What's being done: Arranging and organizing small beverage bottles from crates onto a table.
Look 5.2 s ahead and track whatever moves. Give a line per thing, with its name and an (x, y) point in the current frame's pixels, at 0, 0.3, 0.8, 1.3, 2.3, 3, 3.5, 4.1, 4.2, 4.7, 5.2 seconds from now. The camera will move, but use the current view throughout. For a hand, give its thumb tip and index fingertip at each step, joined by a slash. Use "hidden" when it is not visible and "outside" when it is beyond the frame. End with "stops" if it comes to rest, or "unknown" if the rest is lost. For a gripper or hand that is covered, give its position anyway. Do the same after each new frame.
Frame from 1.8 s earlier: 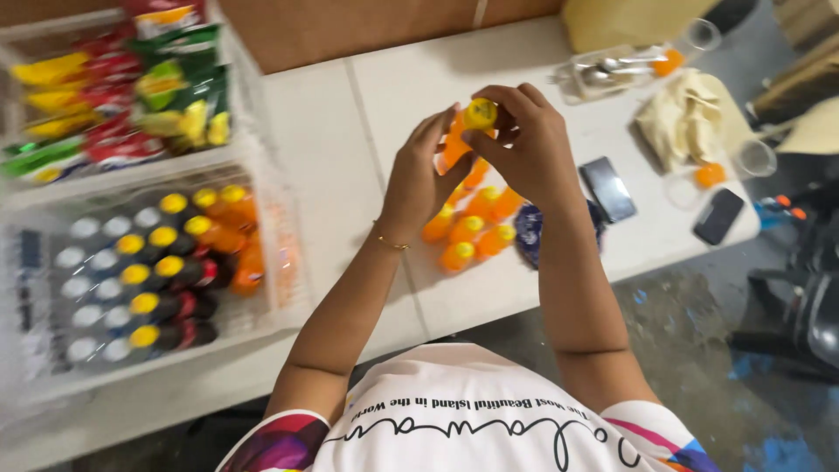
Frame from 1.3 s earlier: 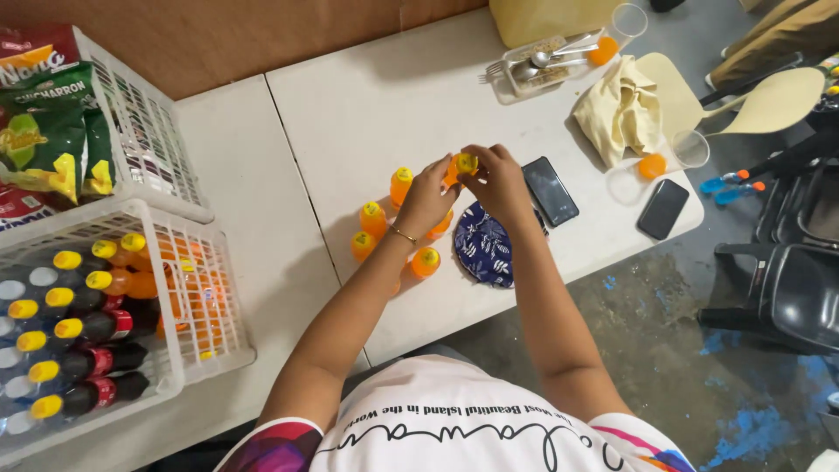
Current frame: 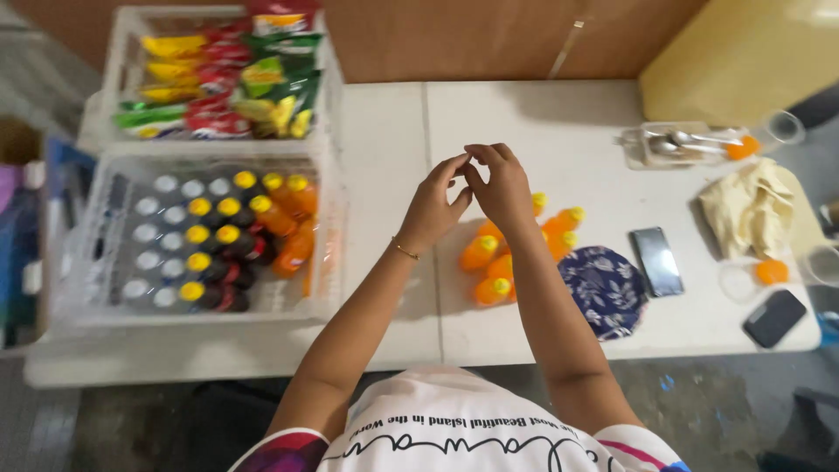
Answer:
orange soda bottle: (273, 216) (273, 216) (281, 214) (255, 207) (574, 266) (567, 288) (550, 299) stops
orange soda bottle: (279, 190) (279, 190) (279, 190) (279, 190) (279, 190) (279, 190) (279, 190) (279, 190) (279, 190) (279, 190) (277, 226)
left hand: (467, 194)/(469, 154) (313, 200)/(309, 174) (293, 235)/(284, 218) (273, 219)/(235, 186) (582, 290)/(584, 242) (566, 311)/(565, 278) (533, 269)/(531, 215) (279, 239)/(271, 219) (288, 234)/(282, 220) (316, 248)/(319, 237) (318, 251)/(305, 224)
right hand: (468, 168)/(468, 151) (314, 193)/(309, 171) (281, 220)/(273, 193) (261, 211)/(265, 185) (571, 262)/(599, 247) (555, 291)/(568, 280) (528, 222)/(540, 196) (274, 229)/(266, 215) (293, 233)/(289, 221) (317, 234)/(324, 227) (298, 221)/(300, 218)

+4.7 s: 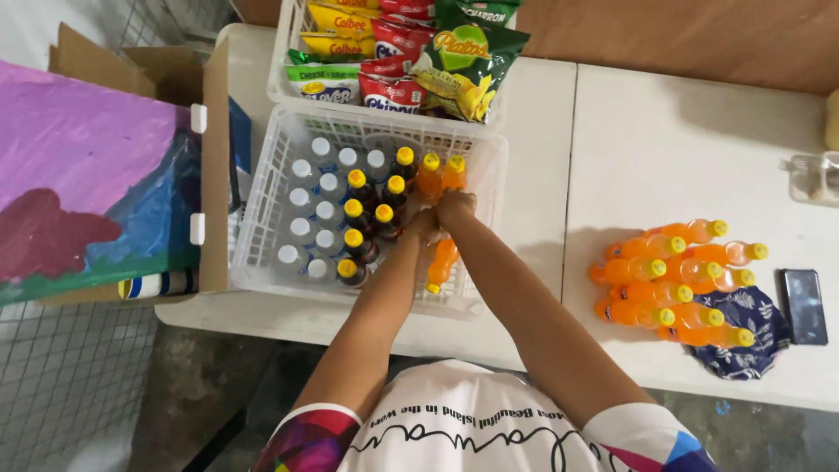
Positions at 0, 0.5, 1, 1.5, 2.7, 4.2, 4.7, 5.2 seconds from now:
orange soda bottle: (429, 177) (422, 197) (576, 194) outside (750, 243) (773, 261) stops
orange soda bottle: (421, 232) (421, 232) (421, 232) (421, 232) (421, 232) (421, 232) (413, 202) (424, 193)
left hand: (435, 220)/(437, 209) (439, 225)/(428, 194) (532, 195)/(538, 151) (813, 230)/outside (755, 237)/(747, 232) (425, 187)/(425, 183) (438, 177)/(447, 181) (448, 168)/(467, 174)
right hand: (442, 208)/(445, 200) (441, 194)/(438, 190) (568, 190)/(563, 160) outside (733, 245)/(742, 227) (427, 194)/(429, 189) (434, 213)/(441, 207) (420, 194)/(428, 194)

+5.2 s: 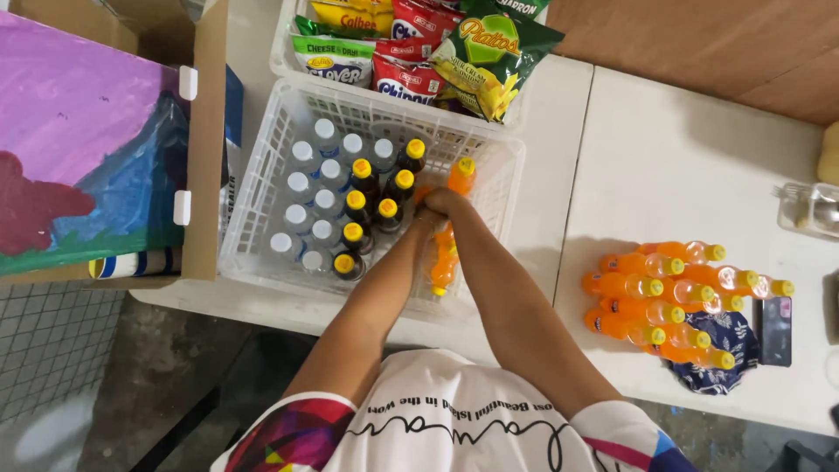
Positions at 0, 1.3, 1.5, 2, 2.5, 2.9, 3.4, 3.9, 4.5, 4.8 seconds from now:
orange soda bottle: (426, 198) outside outside (782, 252) (744, 254) (750, 273) stops
orange soda bottle: (460, 177) (460, 177) (460, 177) (460, 177) (460, 177) (460, 177) (460, 177) (458, 189) (459, 204) (470, 175)
left hand: (453, 171)/(472, 179) (830, 210)/(791, 211) (836, 226)/(765, 200) (786, 225)/(771, 224) (746, 225)/(737, 229) (755, 223)/(749, 224) (667, 185)/(677, 183) (454, 177)/(455, 171) (472, 208)/(468, 174) (481, 203)/(469, 158)
right hand: (420, 193)/(427, 193) outside outside (742, 246)/(762, 233) (716, 252)/(727, 238) (717, 251)/(733, 236) (684, 219)/(708, 197) (466, 212)/(466, 179) (463, 200)/(467, 186) (481, 187)/(488, 150)

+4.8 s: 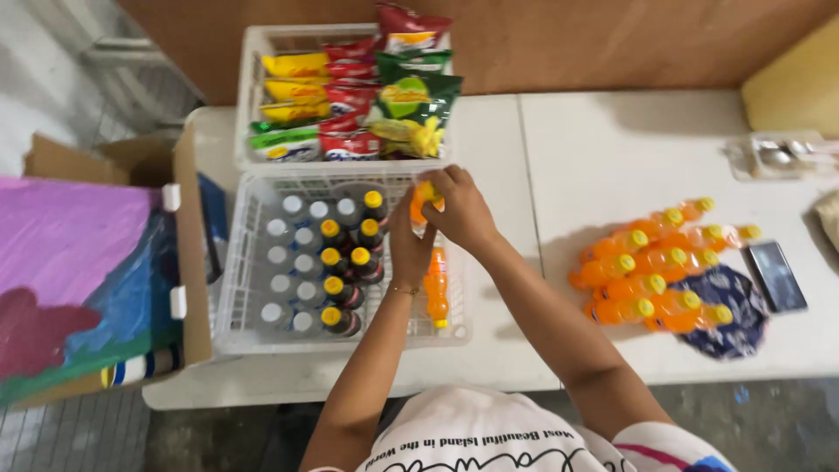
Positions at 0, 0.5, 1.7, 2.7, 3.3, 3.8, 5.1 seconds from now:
orange soda bottle: (423, 203) (669, 220) (720, 281) hidden (702, 295) stops
orange soda bottle: (437, 286) (437, 286) (437, 286) (437, 286) (437, 286) (425, 298) (568, 176)
left hand: (436, 221)/(414, 189) (639, 245)/(653, 200) (720, 288)/(714, 270) (736, 259)/(728, 239) (410, 221)/(414, 211) (409, 213)/(405, 209) (557, 161)/(551, 162)
right hand: (429, 207)/(424, 178) (684, 219)/(711, 186) (720, 284)/(727, 269) (721, 256)/(721, 226) (417, 239)/(408, 209) (401, 265)/(397, 252) (605, 211)/(619, 170)

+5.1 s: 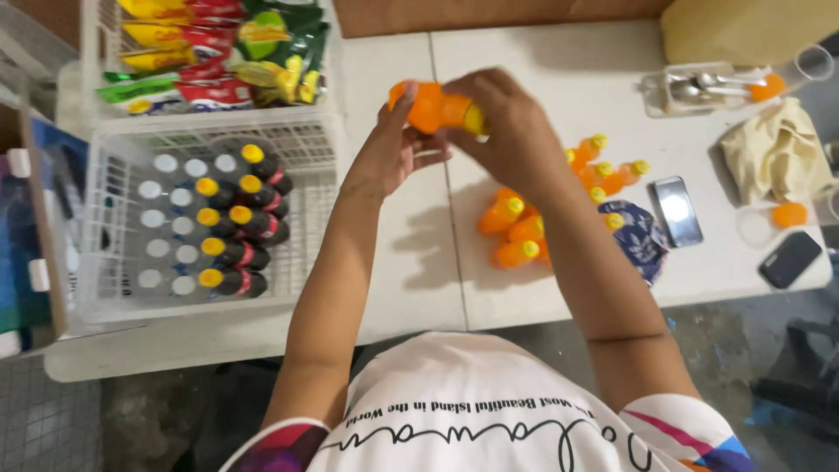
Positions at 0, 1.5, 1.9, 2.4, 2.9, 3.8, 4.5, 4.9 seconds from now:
orange soda bottle: (435, 109) (524, 147) (546, 146) stops
cola bottle with yellow cap: (233, 282) (233, 282) (233, 282) (233, 282) (234, 288) (400, 193) (704, 185) (665, 178)
left hand: (409, 90)/(422, 96) (519, 110)/(517, 129) (414, 93)/(425, 92) (230, 225)/(222, 212) (219, 295)/(218, 285) (419, 205)/(395, 169) (710, 197)/(704, 167) (660, 186)/(660, 168)
right hand: (449, 136)/(449, 90) (520, 143)/(520, 127) (431, 125)/(428, 93) (253, 242)/(240, 220) (235, 306)/(227, 279) (396, 205)/(404, 163) (693, 190)/(718, 174) (651, 185)/(671, 171)

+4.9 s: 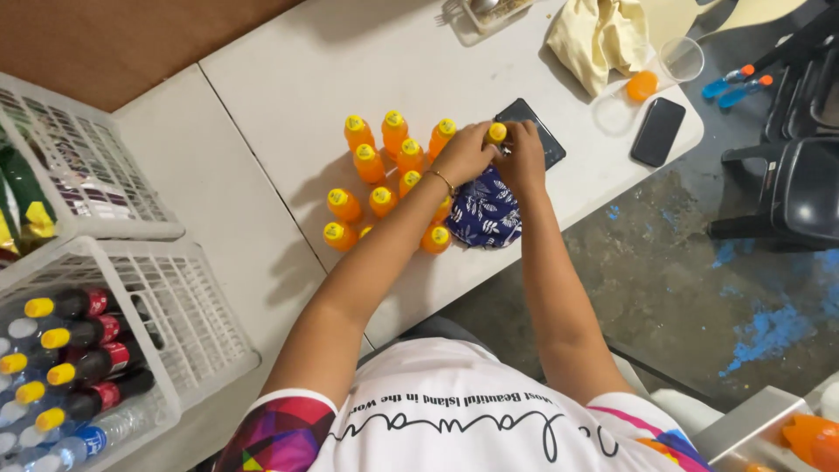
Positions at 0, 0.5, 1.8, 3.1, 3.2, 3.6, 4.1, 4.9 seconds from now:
cola bottle with yellow cap: (497, 139) (487, 117) (478, 133) (478, 133) (478, 133) (478, 133) hidden hidden
cola bottle with yellow cap: (92, 401) (92, 401) (92, 401) outside outside (1, 322) (383, 95) (430, 114)
left hand: (496, 149)/(494, 126) (483, 128)/(486, 110) outside outside outside (13, 355)/outside (371, 114)/(367, 69) (430, 120)/(424, 104)
right hand: (489, 149)/(501, 128) (483, 128)/(487, 109) (46, 266)/outside outside outside (25, 339)/outside (380, 109)/(381, 71) (439, 124)/(433, 100)

